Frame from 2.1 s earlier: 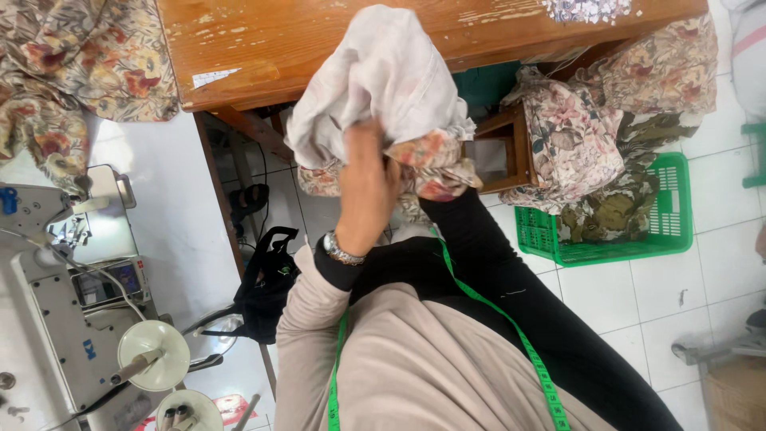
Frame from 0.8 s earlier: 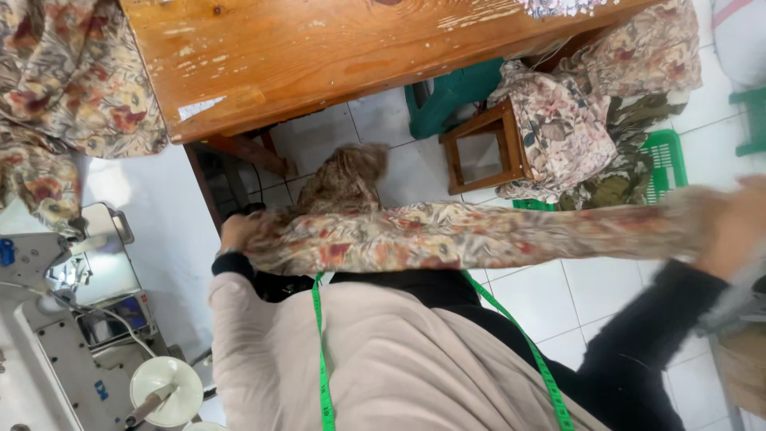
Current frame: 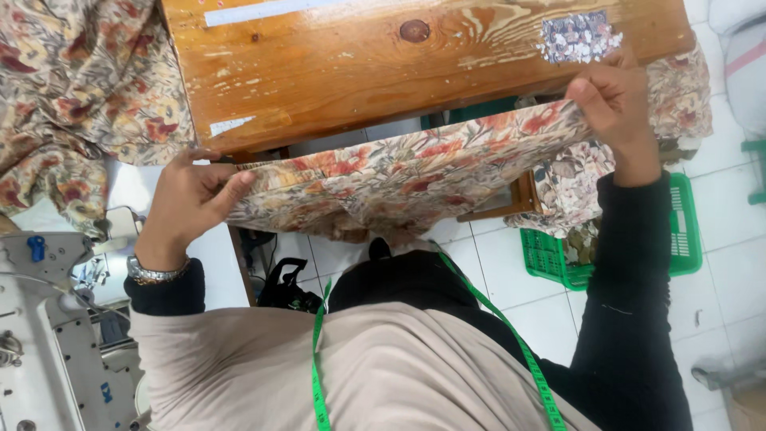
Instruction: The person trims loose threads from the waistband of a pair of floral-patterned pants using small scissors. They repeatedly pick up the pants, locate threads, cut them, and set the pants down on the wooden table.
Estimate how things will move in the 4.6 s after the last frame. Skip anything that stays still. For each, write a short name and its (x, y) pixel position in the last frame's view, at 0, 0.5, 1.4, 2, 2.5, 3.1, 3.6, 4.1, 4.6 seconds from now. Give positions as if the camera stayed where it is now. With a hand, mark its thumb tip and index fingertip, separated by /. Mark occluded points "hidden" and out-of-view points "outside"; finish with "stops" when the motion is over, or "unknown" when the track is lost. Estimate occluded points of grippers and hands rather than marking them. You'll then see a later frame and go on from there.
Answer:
floral pants with elastic waistband: (401, 180) (398, 181) outside outside outside outside outside outside outside
left hand: (245, 181)/(238, 191) (344, 181)/(325, 177) outside outside outside outside outside (354, 1)/outside (365, 3)/outside
right hand: (580, 91)/(579, 108) (455, 157)/(436, 149) outside outside outside outside outside outside outside

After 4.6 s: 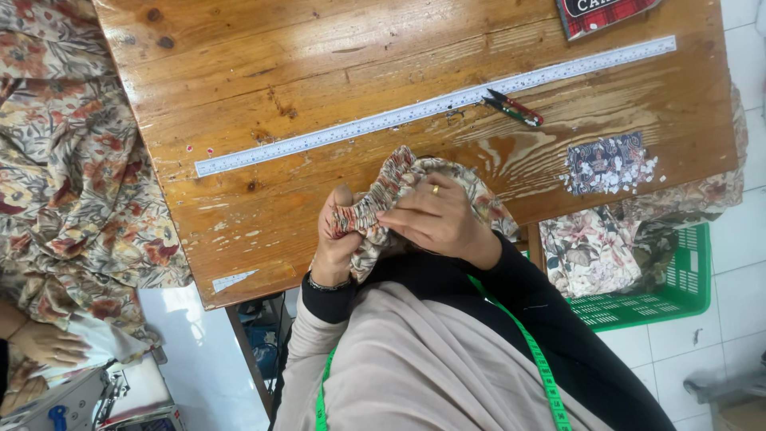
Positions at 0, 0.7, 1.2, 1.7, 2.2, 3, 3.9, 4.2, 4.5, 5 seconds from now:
floral pants with elastic waistband: (413, 198) (411, 197) (401, 205) (399, 205) (403, 207) (404, 200) (419, 216) (403, 209) stops
left hand: (358, 236)/(355, 202) (365, 229)/(349, 218) (360, 224)/(344, 213) (360, 223)/(348, 210) (362, 223)/(353, 203) (364, 228)/(353, 209) (357, 223)/(340, 202) (365, 226)/(350, 203) (365, 225)/(349, 202) (369, 221)/(357, 185)
right hand: (385, 228)/(382, 219) (397, 230)/(395, 222) (411, 244)/(409, 226) (400, 214)/(406, 215) (396, 196)/(397, 202) (400, 225)/(405, 220) (560, 156)/(556, 183) (412, 231)/(414, 207) (396, 216)/(402, 214) (402, 204)/(410, 207)

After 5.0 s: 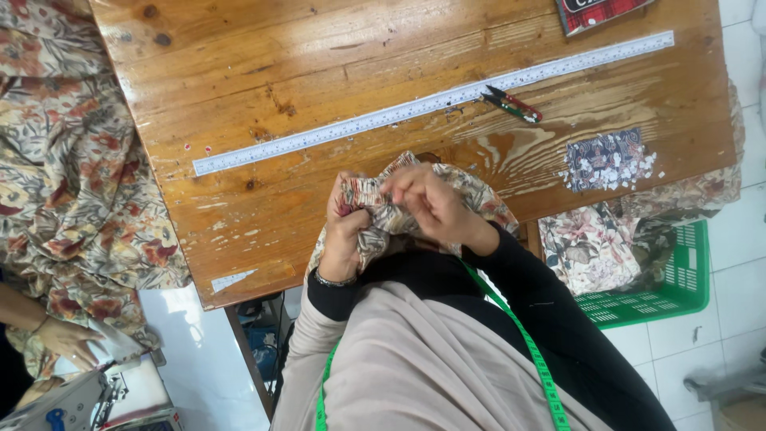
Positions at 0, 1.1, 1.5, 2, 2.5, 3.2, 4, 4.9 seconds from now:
floral pants with elastic waistband: (401, 210) (411, 209) (416, 210) (410, 209) (395, 218) (419, 219) (430, 345) (366, 404)
small red and green thread scissors: (512, 105) (512, 105) (512, 105) (457, 170) (406, 214) (454, 126) (556, 110) (556, 110)
left hand: (369, 219)/(357, 183) (372, 220)/(357, 188) (372, 223)/(358, 184) (379, 229)/(361, 193) (383, 232)/(366, 197) (382, 241)/(371, 210) (319, 367)/(316, 354) outside
right hand: (402, 202)/(410, 205) (484, 211)/(479, 221) (470, 125)/(468, 104) (456, 176)/(448, 147) (404, 222)/(391, 201) (449, 144)/(444, 118) (519, 289)/(536, 274) (517, 341)/(527, 319)

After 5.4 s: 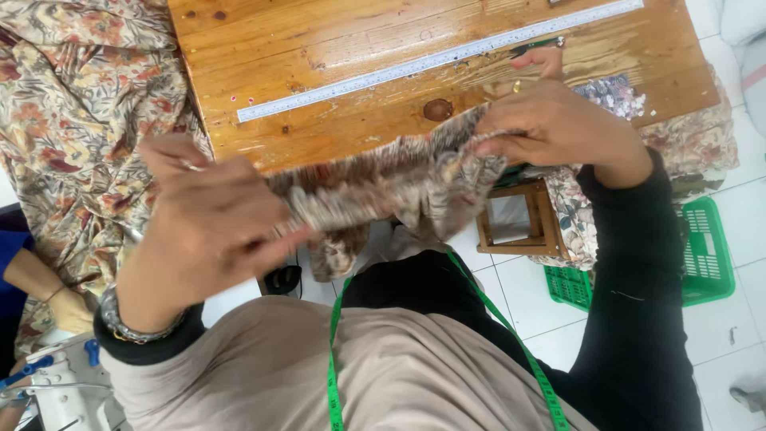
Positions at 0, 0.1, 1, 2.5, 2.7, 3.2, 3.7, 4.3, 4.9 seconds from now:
floral pants with elastic waistband: (389, 192) (427, 207) (377, 81) (382, 111) (393, 116) (396, 116) (394, 105) (390, 113) (391, 116)
left hand: (313, 235)/(274, 227) (295, 236)/(284, 231) (291, 59)/outside (322, 176)/(306, 153) (308, 183)/(297, 168) (310, 107)/(298, 94) (311, 110)/(297, 105) (307, 117)/(302, 111) (312, 118)/(299, 108)
right hand: (496, 147)/(499, 140) (573, 130)/(582, 127) outside (447, 144)/(443, 120) (457, 139)/(452, 128) (479, 53)/(483, 46) (470, 62)/(472, 59) (474, 80)/(478, 77) (471, 69)/(472, 59)

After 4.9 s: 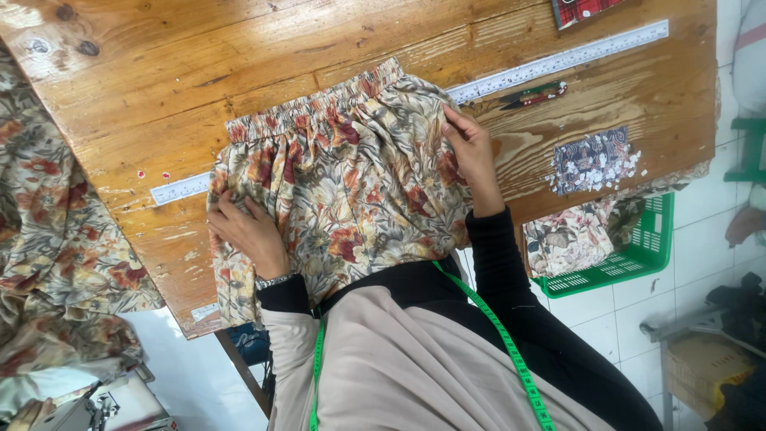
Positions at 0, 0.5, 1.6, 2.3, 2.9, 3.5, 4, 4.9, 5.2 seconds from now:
floral pants with elastic waistband: (347, 192) (342, 190) (354, 192) (357, 204) (362, 210) (359, 223) (355, 227) stops
left hand: (247, 200)/(227, 193) (256, 202)/(248, 191) (366, 225)/(362, 201) (327, 158)/(360, 135) (329, 198)/(346, 193) (307, 223)/(303, 220) (287, 225)/(286, 227) (297, 229)/(300, 181) (291, 229)/(290, 213)
right hand: (444, 126)/(445, 107) (442, 123)/(444, 106) (367, 211)/(364, 195) (391, 212)/(387, 199) (395, 215)/(389, 203) (390, 237)/(390, 229) (383, 245)/(385, 237) (380, 239)/(383, 231) (382, 230)/(383, 224)

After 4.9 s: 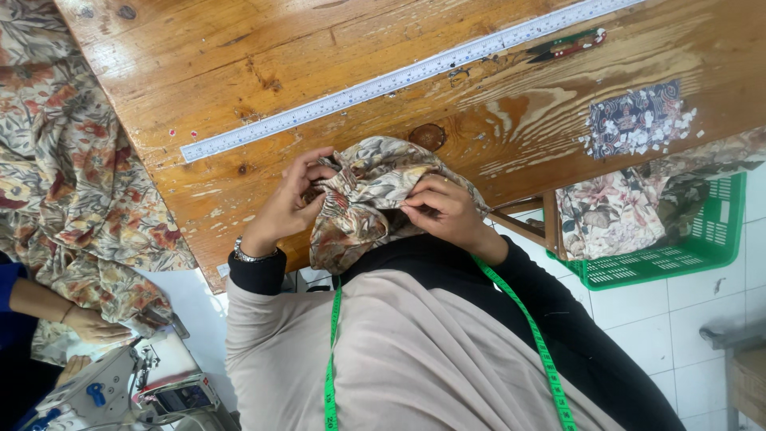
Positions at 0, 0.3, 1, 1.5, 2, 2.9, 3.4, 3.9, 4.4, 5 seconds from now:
floral pants with elastic waistband: (377, 198) (377, 203) (367, 169) (358, 177) (350, 178) (354, 186) (352, 186) (354, 184) (357, 184) (362, 172)
left hand: (323, 199)/(326, 150) (318, 199)/(316, 182) (282, 146)/(294, 151) (216, 185)/(231, 182) (252, 206)/(257, 198) (267, 218)/(263, 204) (268, 226)/(276, 205) (265, 225)/(272, 206) (270, 222)/(274, 210) (357, 193)/(361, 182)
right hand: (406, 210)/(409, 203) (408, 202)/(409, 195) (329, 215)/(346, 176) (404, 158)/(401, 155) (403, 187)/(412, 172) (401, 157)/(406, 147) (396, 189)/(396, 180) (399, 187)/(400, 185) (402, 179)/(401, 174) (401, 179)/(402, 176)

